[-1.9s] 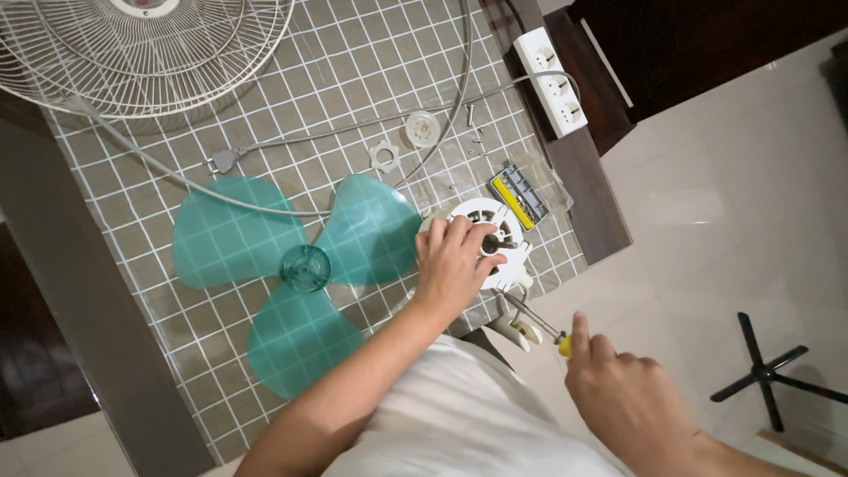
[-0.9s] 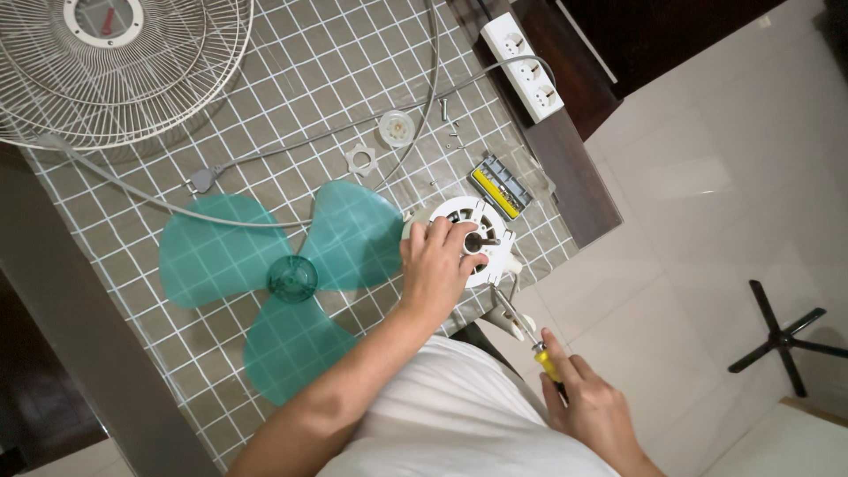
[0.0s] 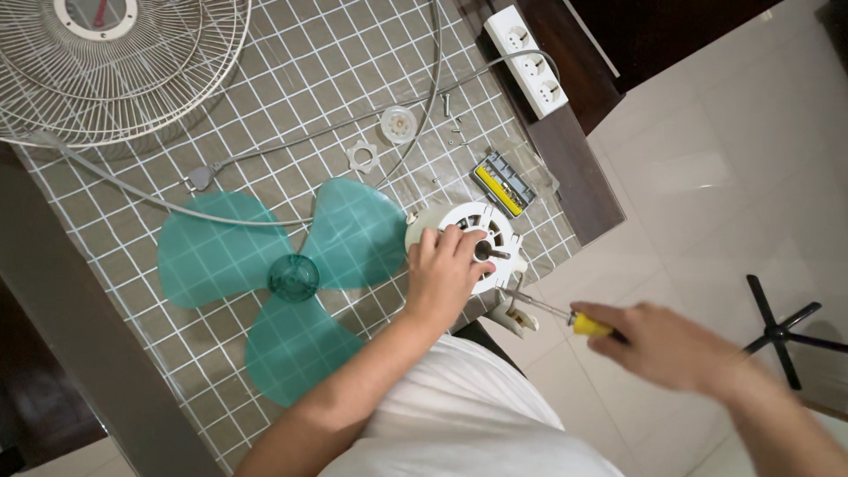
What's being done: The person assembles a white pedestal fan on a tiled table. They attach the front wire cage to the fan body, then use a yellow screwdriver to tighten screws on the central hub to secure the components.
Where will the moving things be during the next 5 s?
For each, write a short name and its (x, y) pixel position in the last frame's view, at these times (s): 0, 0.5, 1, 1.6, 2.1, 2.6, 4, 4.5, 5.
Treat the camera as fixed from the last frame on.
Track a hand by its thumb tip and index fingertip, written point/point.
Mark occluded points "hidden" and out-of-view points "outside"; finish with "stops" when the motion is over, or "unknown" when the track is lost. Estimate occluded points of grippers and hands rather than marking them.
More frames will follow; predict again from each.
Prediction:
yellow and black screwdriver: (572, 319) (559, 324) (546, 356) (530, 349) (570, 336) (581, 327) (557, 326) (590, 344) (545, 325)
left hand: (494, 269)/(484, 235) (501, 274)/(490, 242) (499, 268)/(487, 233) (498, 266)/(487, 232) (498, 267)/(488, 235) (498, 269)/(486, 236) (463, 309)/(447, 215) (466, 300)/(451, 223) (466, 299)/(452, 224)
right hand: (584, 341)/(572, 306) (578, 354)/(574, 319) (551, 385)/(555, 334) (526, 370)/(539, 335) (582, 358)/(570, 323) (602, 349)/(575, 306) (568, 343)/(553, 312) (612, 363)/(585, 325) (558, 345)/(541, 311)

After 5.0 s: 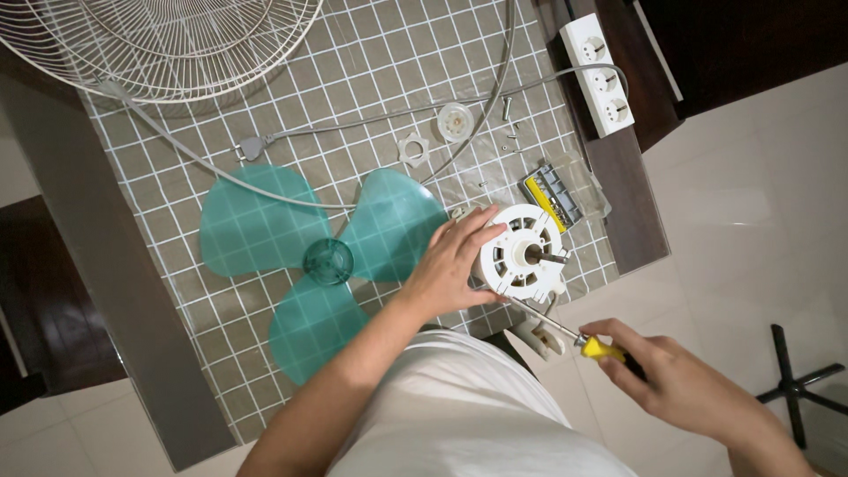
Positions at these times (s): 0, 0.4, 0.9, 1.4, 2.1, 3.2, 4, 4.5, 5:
yellow and black screwdriver: (582, 342) (583, 348) (573, 348) (587, 343) (607, 311) (548, 338) (607, 307) (546, 212) (531, 218)
white fan motor housing: (517, 252) (518, 250) (520, 244) (530, 239) (528, 238) (521, 242) (507, 257) (504, 252) (493, 262)
left hand: (500, 303)/(500, 225) (503, 300)/(501, 224) (506, 296)/(502, 217) (514, 292)/(516, 208) (520, 292)/(519, 210) (500, 297)/(501, 200) (486, 311)/(478, 217) (485, 266)/(472, 223) (477, 280)/(462, 242)
right hand: (594, 365)/(579, 327) (595, 362)/(585, 337) (586, 378)/(578, 335) (597, 371)/(592, 330) (642, 340)/(612, 304) (557, 360)/(559, 331) (594, 325)/(608, 301) (539, 244)/(554, 227) (527, 254)/(549, 226)

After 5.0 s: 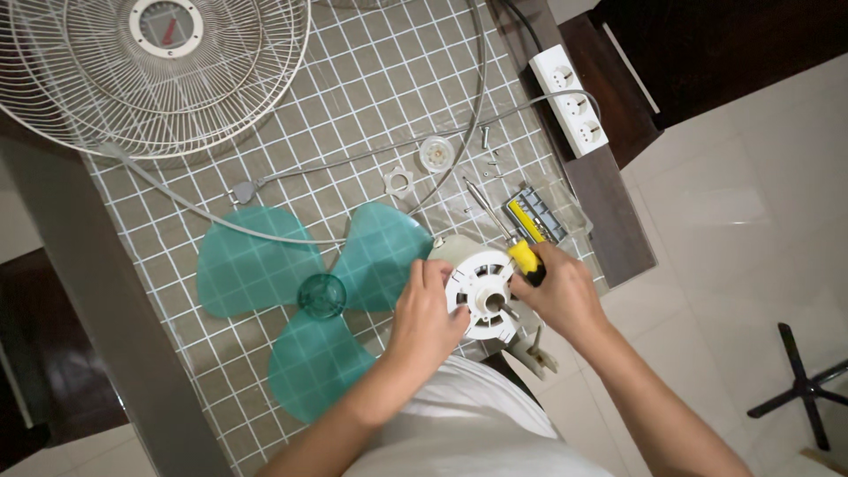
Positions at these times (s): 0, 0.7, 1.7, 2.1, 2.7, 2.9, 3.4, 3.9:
yellow and black screwdriver: (514, 242) (502, 272) (524, 249) (531, 233) (493, 247) (495, 250) (502, 225) (506, 227)
white fan motor housing: (480, 288) (467, 306) (480, 286) (490, 280) (491, 288) (492, 289) (495, 283) (493, 281)
left hand: (464, 307)/(448, 270) (453, 304)/(439, 285) (478, 314)/(484, 256) (479, 337)/(483, 249) (487, 325)/(483, 252) (489, 324)/(481, 249) (487, 328)/(490, 248) (488, 327)/(490, 247)
right hand: (512, 278)/(532, 249) (494, 312)/(506, 291) (516, 277)/(532, 259) (520, 265)/(534, 244) (511, 268)/(511, 241) (510, 270)/(513, 247) (515, 266)/(516, 236) (518, 265)/(520, 242)

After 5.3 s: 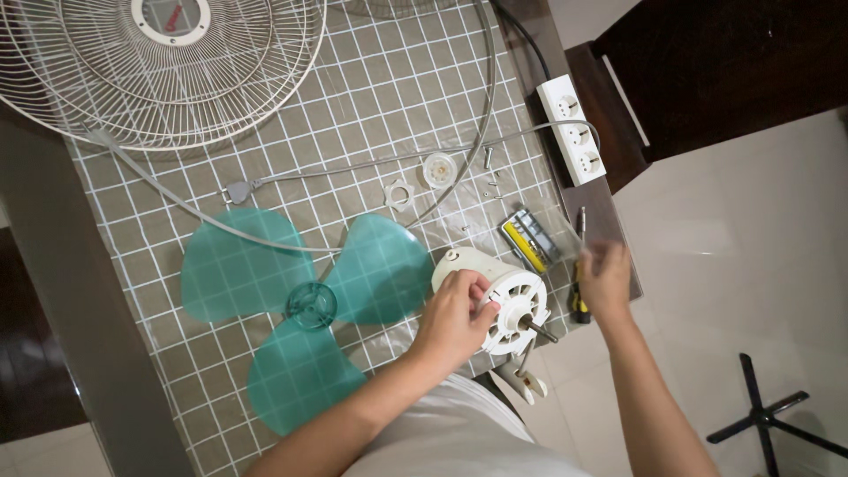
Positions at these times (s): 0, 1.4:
left hand: (497, 304)/(483, 287) (475, 329)/(493, 263)
right hand: (580, 253)/(589, 251) (514, 247)/(511, 265)

